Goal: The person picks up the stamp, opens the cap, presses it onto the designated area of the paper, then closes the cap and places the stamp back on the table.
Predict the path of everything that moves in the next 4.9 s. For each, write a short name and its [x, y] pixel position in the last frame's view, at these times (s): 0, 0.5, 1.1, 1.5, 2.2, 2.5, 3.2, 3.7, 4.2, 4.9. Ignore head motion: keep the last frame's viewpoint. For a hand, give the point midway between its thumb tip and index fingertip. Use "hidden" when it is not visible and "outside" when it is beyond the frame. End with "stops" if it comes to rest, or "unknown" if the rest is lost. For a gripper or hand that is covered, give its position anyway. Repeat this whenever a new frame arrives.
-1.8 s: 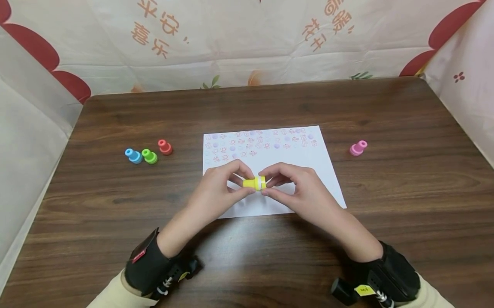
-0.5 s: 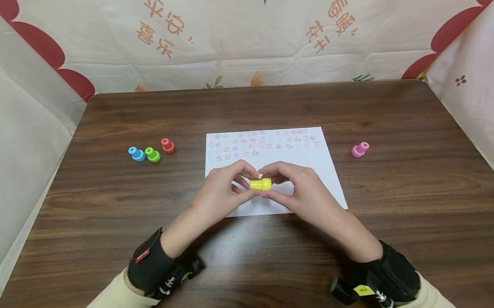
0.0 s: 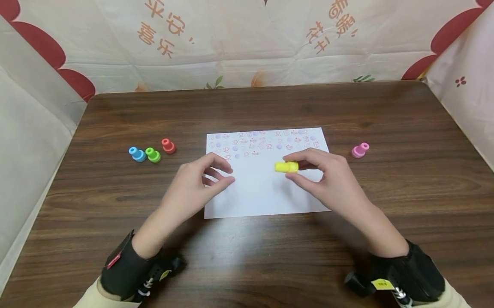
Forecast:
yellow stamp: [286, 167] [332, 138] [379, 126] [394, 135] [379, 153] [374, 160] stops
yellow stamp cap: [296, 167] [343, 141] [389, 131] [392, 140] [374, 157] [370, 163] stops
left hand: [239, 175] [211, 169] [200, 167] [192, 166] [184, 164] [184, 163] [170, 154] [156, 145] [143, 147] [143, 152]
right hand: [294, 170] [340, 142] [387, 127] [400, 135] [391, 151] [388, 158] [392, 152] [399, 137] [379, 135] [339, 155]

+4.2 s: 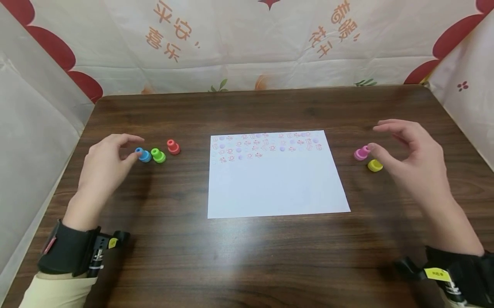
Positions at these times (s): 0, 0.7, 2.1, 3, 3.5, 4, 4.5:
blue stamp: [143, 155] [142, 154] [136, 149] [191, 151] [224, 167] [243, 180] [248, 185]
blue stamp cap: [146, 159] [146, 158] [144, 150] [200, 151] [232, 166] [253, 180] [257, 184]
left hand: [149, 147] [149, 153] [139, 147] [192, 153] [223, 169] [243, 182] [248, 187]
right hand: [381, 137] [342, 157] [330, 166] [314, 164] [294, 169] [267, 183] [259, 189]

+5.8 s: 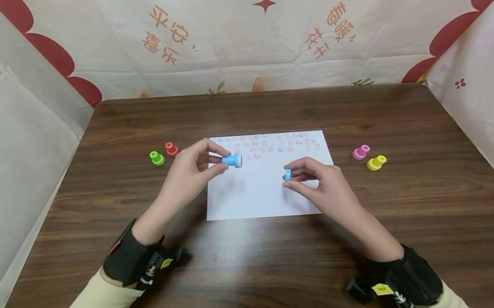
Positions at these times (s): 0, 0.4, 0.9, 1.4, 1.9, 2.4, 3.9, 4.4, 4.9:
blue stamp: [232, 160] [251, 148] [266, 146] [268, 150] [268, 153] stops
left hand: [235, 161] [256, 147] [276, 144] [278, 147] stops

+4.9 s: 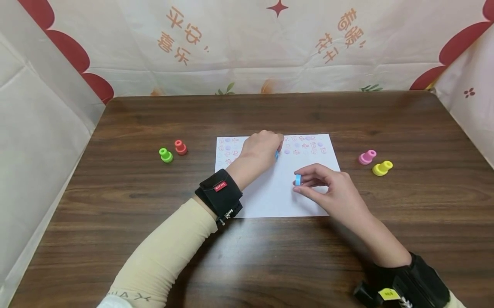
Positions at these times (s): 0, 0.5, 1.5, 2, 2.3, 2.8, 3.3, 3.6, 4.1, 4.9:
blue stamp: [277, 155] [277, 154] [278, 154] [274, 153] [265, 155] [257, 174] [259, 189] [260, 192] [263, 193] [264, 195]
blue stamp cap: [298, 180] [300, 180] [305, 181] [306, 182] [303, 180] [292, 182] [277, 188] [273, 192] stops
left hand: [285, 153] [286, 154] [285, 154] [284, 153] [274, 156] [265, 175] [266, 190] [267, 194] [269, 196] [271, 197]
right hand: [303, 182] [306, 183] [310, 184] [312, 184] [310, 183] [298, 186] [283, 191] [277, 196] stops

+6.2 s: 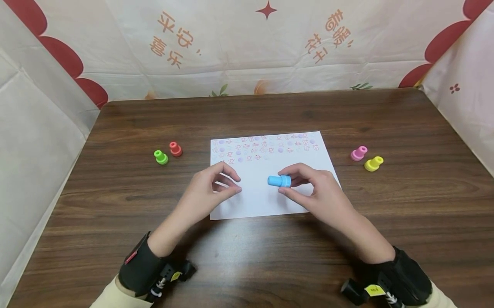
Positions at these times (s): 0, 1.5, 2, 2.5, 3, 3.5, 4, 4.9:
blue stamp: [279, 181] [389, 148] [405, 151] [395, 163] [388, 170] stops
blue stamp cap: [288, 181] [379, 151] [395, 153] [388, 166] [382, 173] stops
left hand: [247, 185] [197, 172] [193, 172] [188, 172] [188, 173] [188, 173] [187, 173] [182, 171]
right hand: [287, 184] [393, 148] [411, 151] [404, 163] [397, 169] [394, 170] [397, 171] [404, 162]

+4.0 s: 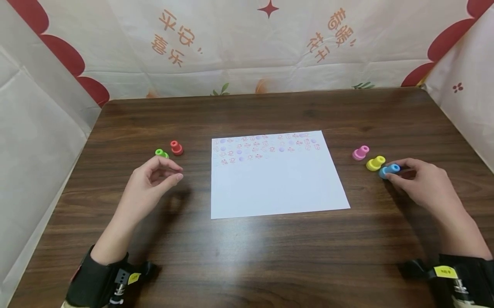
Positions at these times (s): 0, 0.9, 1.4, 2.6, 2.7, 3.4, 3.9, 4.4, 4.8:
green stamp: [161, 154] [161, 154] [161, 154] [161, 154] [161, 154] [159, 160] [170, 163] [186, 158] [201, 161]
left hand: [189, 173] [183, 170] [181, 163] [171, 147] [171, 149] [169, 156] [177, 159] [191, 158] [205, 161]
right hand: [399, 171] [406, 162] [416, 145] [355, 155] [353, 156] [339, 161] [334, 163] [328, 163] [324, 163]

